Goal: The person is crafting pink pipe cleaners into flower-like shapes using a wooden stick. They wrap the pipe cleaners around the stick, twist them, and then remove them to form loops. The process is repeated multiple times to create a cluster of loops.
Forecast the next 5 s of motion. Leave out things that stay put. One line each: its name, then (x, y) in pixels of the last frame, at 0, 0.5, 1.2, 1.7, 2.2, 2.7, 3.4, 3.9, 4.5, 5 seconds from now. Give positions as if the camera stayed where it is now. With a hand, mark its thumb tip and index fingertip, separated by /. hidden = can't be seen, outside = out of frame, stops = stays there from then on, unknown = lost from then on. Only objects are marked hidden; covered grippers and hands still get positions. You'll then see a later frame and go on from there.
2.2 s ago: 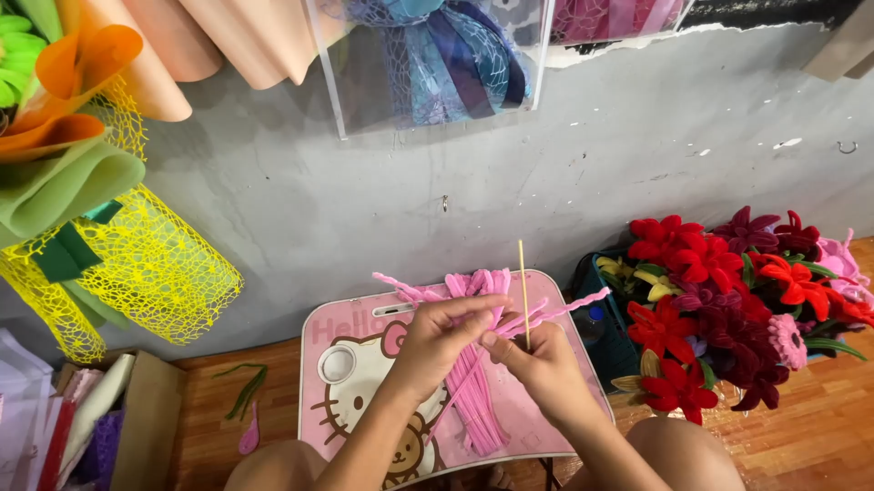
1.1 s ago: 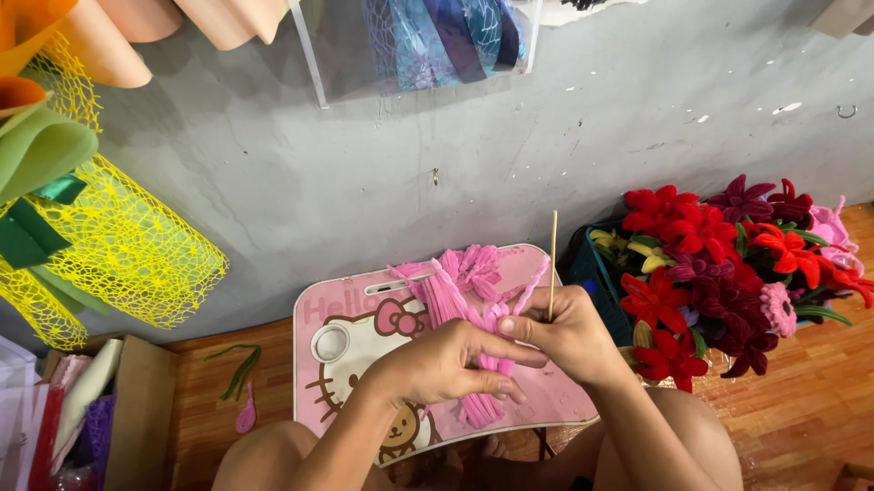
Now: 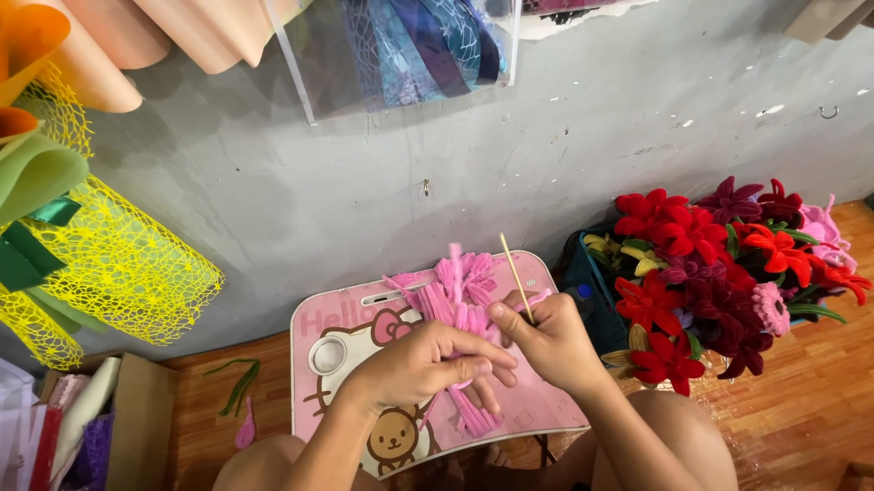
thin wooden stick: (518, 280) (512, 261) (623, 251) (571, 284) (573, 274) (563, 280) (550, 267) (548, 266) (499, 324) (477, 354)
pink pipe-cleaner petal with twisted stem: (472, 327) (468, 333) (500, 288) (467, 307) (456, 305) (453, 298) (446, 301) (441, 301) stops
left hand: (492, 370)/(521, 366) (489, 380)/(525, 361) (472, 314)/(462, 254) (478, 301)/(483, 288) (474, 303)/(474, 288) (461, 290)/(465, 276) (454, 296)/(465, 299) (461, 296)/(469, 305) (449, 297)/(457, 290) (458, 299)/(464, 293)
right hand: (489, 310)/(503, 348) (494, 308)/(496, 331) (531, 276)/(525, 270) (492, 303)/(483, 298) (502, 288)/(504, 286) (503, 292)/(509, 295) (471, 309)/(477, 311) (470, 304)/(463, 316) (456, 320)/(452, 312) (471, 314)/(468, 311)

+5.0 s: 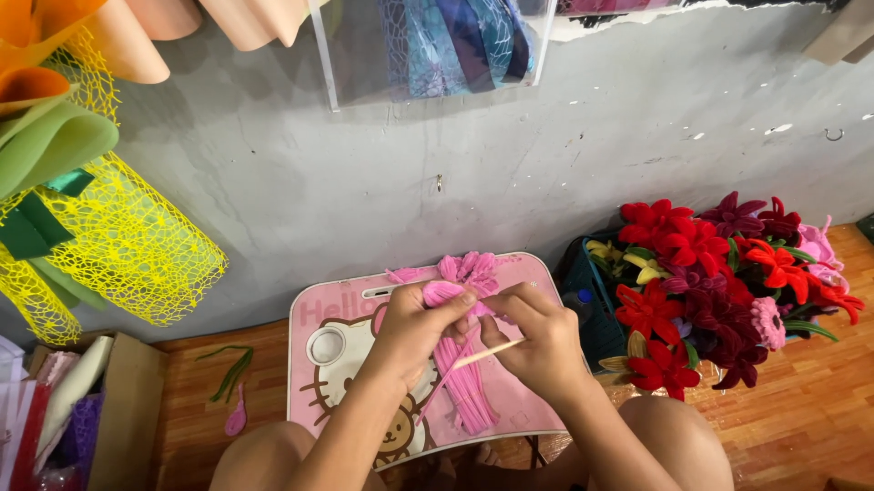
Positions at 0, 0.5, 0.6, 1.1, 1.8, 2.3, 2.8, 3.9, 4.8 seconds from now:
thin wooden stick: (489, 352) (544, 312) (556, 303) (491, 337) (501, 320) (507, 308) (465, 333) (529, 257) (539, 277)
pink pipe-cleaner petal with twisted stem: (453, 296) (477, 284) (477, 293) (464, 300) (469, 360) (446, 288) (456, 299) (482, 295) (501, 295)
left hand: (472, 296)/(478, 290) (482, 293)/(489, 299) (482, 297)/(489, 301) (465, 284)/(493, 283) (496, 340)/(488, 369) (450, 273)/(453, 294) (451, 271)/(455, 299) (486, 320)/(476, 333) (497, 317)/(492, 310)
right hand: (485, 312)/(482, 309) (495, 320)/(502, 348) (496, 328)/(500, 357) (461, 348)/(478, 378) (495, 340)/(497, 340) (469, 320)/(460, 322) (467, 334)/(463, 347) (492, 289)/(484, 286) (494, 291)/(511, 319)

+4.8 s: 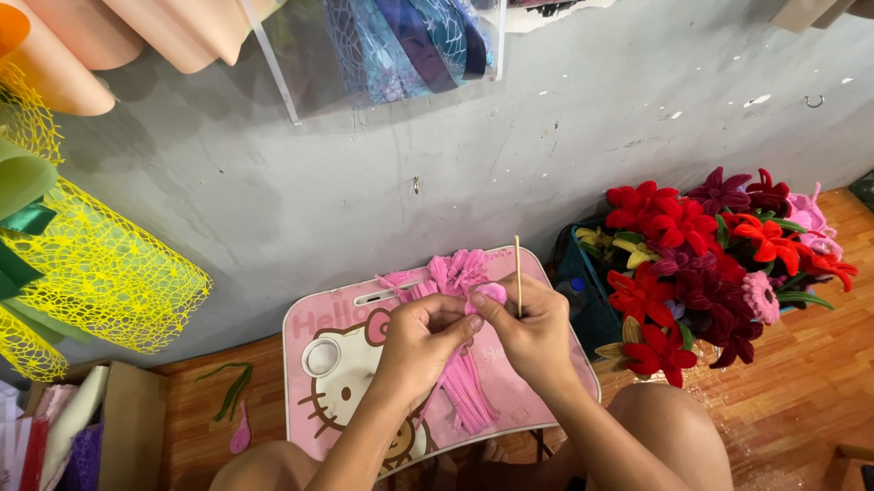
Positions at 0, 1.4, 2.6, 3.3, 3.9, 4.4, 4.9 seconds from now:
thin wooden stick: (519, 278) hidden (532, 234) (424, 276) (555, 238) (495, 283) (500, 279)
pink pipe-cleaner petal with twisted stem: (485, 297) (507, 298) stops
small bunch of pink pipe cleaners: hidden hidden (455, 239) (362, 264) (482, 298) (463, 311) (459, 316)
left hand: (481, 321)/(476, 314) (435, 383)/(434, 396) (465, 308)/(471, 314) (367, 257)/(387, 270) (478, 309)/(486, 328) (466, 299)/(473, 321) (464, 292)/(452, 328)
right hand: (474, 295)/(494, 322) (474, 323)/(490, 346) (527, 268)/(511, 279) (454, 318)/(440, 322) (504, 275)/(502, 267) (474, 306)/(459, 290) (468, 304)/(467, 305)

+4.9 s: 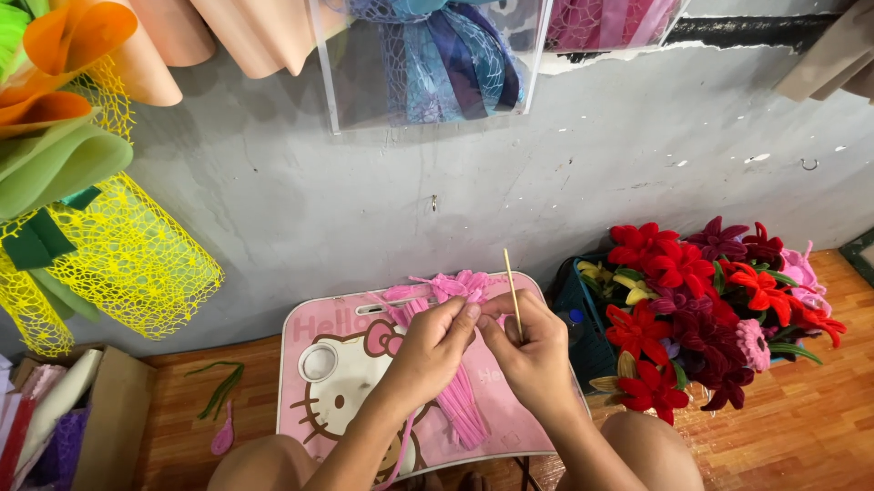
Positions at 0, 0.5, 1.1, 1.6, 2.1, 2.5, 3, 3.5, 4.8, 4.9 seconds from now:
thin wooden stick: (513, 295) (543, 289) (525, 288) (422, 321) (414, 330) (445, 314) (501, 283) (519, 278) (426, 324) (395, 336)
small bunch of pink pipe cleaners: (471, 327) (484, 318) (476, 310) (433, 372) (347, 331) (332, 326) (479, 323) (475, 315) (375, 304) (354, 297)
left hand: (477, 305)/(462, 338) (491, 316)/(473, 353) (484, 308)/(485, 335) (406, 271)/(411, 280) (256, 260)/(258, 262) (206, 250)/(222, 255) (473, 317)/(471, 326) (464, 310)/(466, 307) (329, 255)/(348, 260) (294, 266)/(323, 274)
right hand: (480, 316)/(480, 317) (496, 311)/(492, 308) (492, 310)/(487, 301) (422, 356)/(404, 396) (410, 373)/(413, 403) (429, 359)/(434, 375) (486, 318)/(482, 339) (488, 317)/(489, 331) (451, 349)/(439, 359) (425, 360)/(423, 378)

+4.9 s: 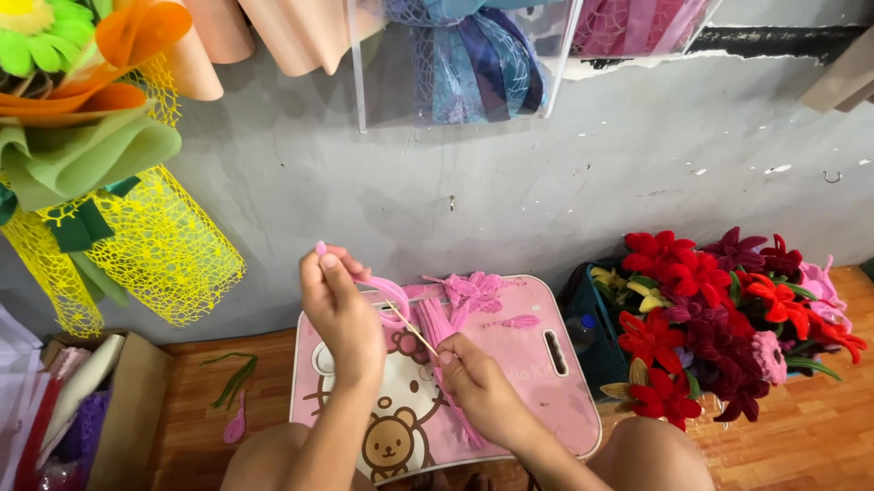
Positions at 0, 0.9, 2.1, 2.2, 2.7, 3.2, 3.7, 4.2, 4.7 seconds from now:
thin wooden stick: (414, 330) (527, 278) (514, 302) (520, 303) (532, 293) (523, 324) (451, 324) (477, 279) hidden
small bunch of pink pipe cleaners: (378, 289) (554, 404) (486, 331) (486, 337) (488, 330) (487, 366) (451, 309) (504, 332) (545, 382)
left hand: (322, 256)/(349, 266) (554, 418)/(549, 396) (486, 313)/(487, 338) (488, 314)/(483, 345) (490, 327)/(486, 348) (500, 357)/(506, 380) (436, 277)/(457, 280) (507, 328)/(515, 334) (555, 382)/(556, 390)
right hand: (443, 355)/(441, 372) (528, 277)/(518, 295) (497, 314)/(511, 337) (499, 314)/(516, 338) (495, 332)/(486, 317) (493, 352)/(503, 359) (459, 344)/(461, 365) (486, 337)/(479, 320) (507, 321)/(492, 319)

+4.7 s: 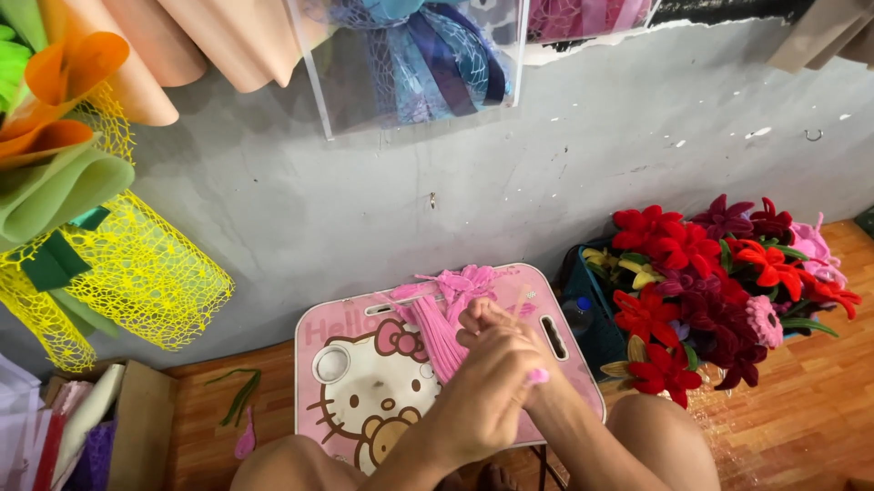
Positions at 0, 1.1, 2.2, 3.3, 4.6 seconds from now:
small bunch of pink pipe cleaners: (533, 374) (415, 305) (412, 296) (421, 306) (488, 323)
single pink pipe cleaner: hidden hidden hidden (432, 261) (594, 212)
left hand: (540, 375)/(542, 382) (403, 288)/(421, 304) (397, 279)/(415, 279) (411, 287)/(425, 284) (506, 358)/(491, 377)
right hand: (493, 316)/(478, 316) (478, 377)/(473, 382) (458, 378)/(462, 384) (458, 312)/(456, 303) (571, 256)/(577, 249)

